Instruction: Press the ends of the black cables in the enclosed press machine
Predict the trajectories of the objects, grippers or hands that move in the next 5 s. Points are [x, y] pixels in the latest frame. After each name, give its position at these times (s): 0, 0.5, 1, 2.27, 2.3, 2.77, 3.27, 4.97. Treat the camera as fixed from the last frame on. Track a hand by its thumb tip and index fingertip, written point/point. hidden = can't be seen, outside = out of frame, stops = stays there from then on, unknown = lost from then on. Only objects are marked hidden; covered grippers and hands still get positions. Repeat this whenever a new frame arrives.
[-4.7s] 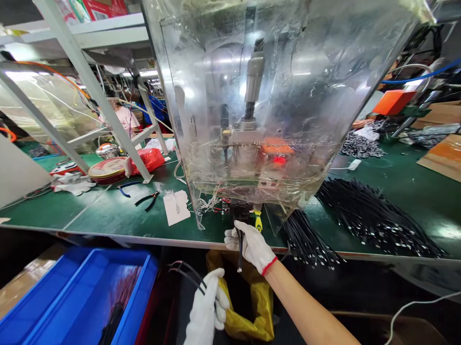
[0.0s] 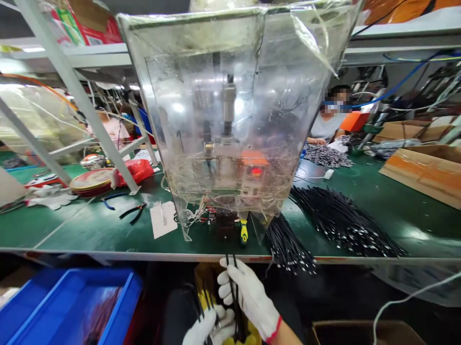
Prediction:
black cables with pink wire ends: [207, 305] hidden hidden [184, 318] [183, 320] [186, 343] [191, 332] hidden
pair of black cables: [235, 292] [224, 274] [225, 266] [227, 261] [225, 261] [224, 271] [222, 272] [222, 261]
right hand: [229, 263]/[225, 263] [220, 240]/[216, 240] [220, 240]/[219, 248] [223, 252]/[221, 274] [223, 259]/[220, 282] [217, 289]/[217, 295] [221, 288]/[221, 297] [234, 289]/[231, 290]

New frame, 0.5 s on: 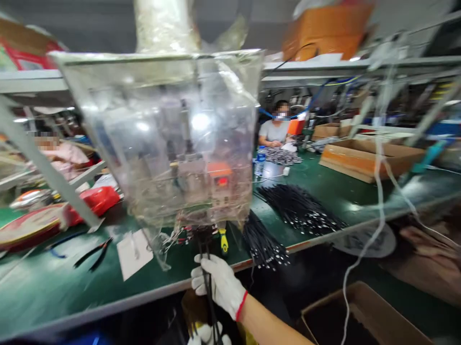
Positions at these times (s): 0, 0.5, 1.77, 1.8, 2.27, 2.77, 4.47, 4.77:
black cables with pink wire ends: hidden hidden outside outside outside outside hidden [186, 283]
pair of black cables: [210, 292] [210, 283] [212, 277] [210, 277] [211, 288] [211, 289] [208, 278] [252, 293]
right hand: [201, 256]/[198, 257] [202, 256]/[202, 265] [206, 268]/[207, 293] [207, 276]/[206, 303] [207, 311]/[207, 318] [211, 308]/[212, 318] [224, 305]/[221, 307] [246, 270]/[238, 266]

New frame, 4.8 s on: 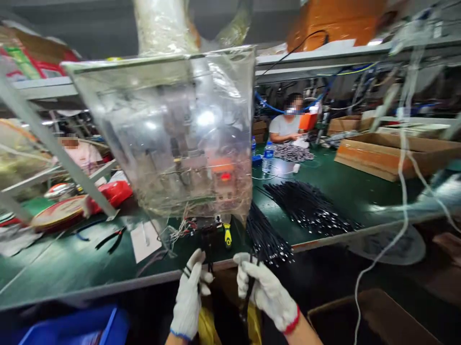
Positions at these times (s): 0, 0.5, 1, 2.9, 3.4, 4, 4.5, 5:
black cables with pink wire ends: [187, 273] [195, 273] [189, 269] hidden hidden outside outside outside
pair of black cables: [249, 286] [219, 255] [218, 256] hidden hidden [214, 313] [216, 324] [241, 311]
left hand: [199, 264]/[198, 255] [216, 277]/[217, 282] [211, 270]/[215, 278] unknown
right hand: [243, 262]/[236, 259] [201, 249]/[206, 255] [201, 252]/[206, 258] unknown

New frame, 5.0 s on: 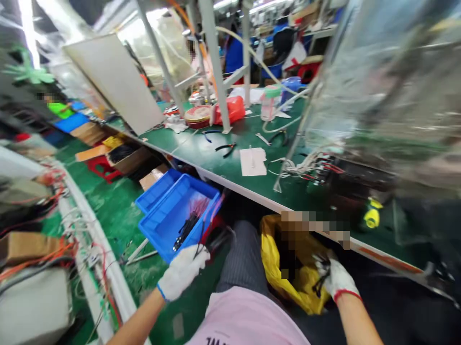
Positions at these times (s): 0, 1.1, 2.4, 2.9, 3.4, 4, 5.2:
pair of black cables: [322, 278] [305, 276] [314, 262] [324, 245] [324, 231] [330, 215] [326, 211]
left hand: [206, 252]/[205, 262] [310, 290]/[304, 299] [311, 297]/[312, 296] [320, 280]/[324, 290] [330, 257]/[330, 266] [340, 237]/[341, 248] [336, 228]/[338, 239]
right hand: [318, 245]/[315, 247] [317, 254]/[300, 249] [334, 210]/[311, 213] [344, 192]/[319, 200] [330, 201]/[323, 206] [331, 195]/[324, 206] [326, 193]/[318, 197]

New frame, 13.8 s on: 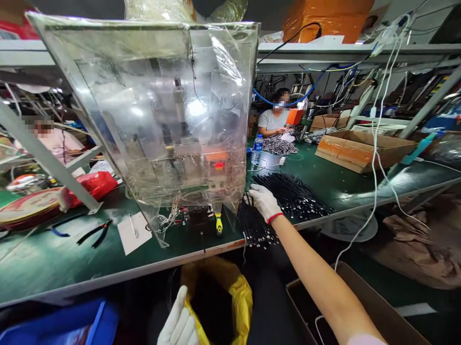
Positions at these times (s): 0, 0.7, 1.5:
pair of black cables: [249, 200] [206, 281] [200, 254]
black cables with pink wire ends: hidden [187, 319] [167, 295]
left hand: [179, 306]/[182, 290] [210, 326]/[213, 312] [190, 288]/[198, 283]
right hand: [249, 191]/[247, 185] [196, 258]/[199, 256] [194, 228]/[194, 240]

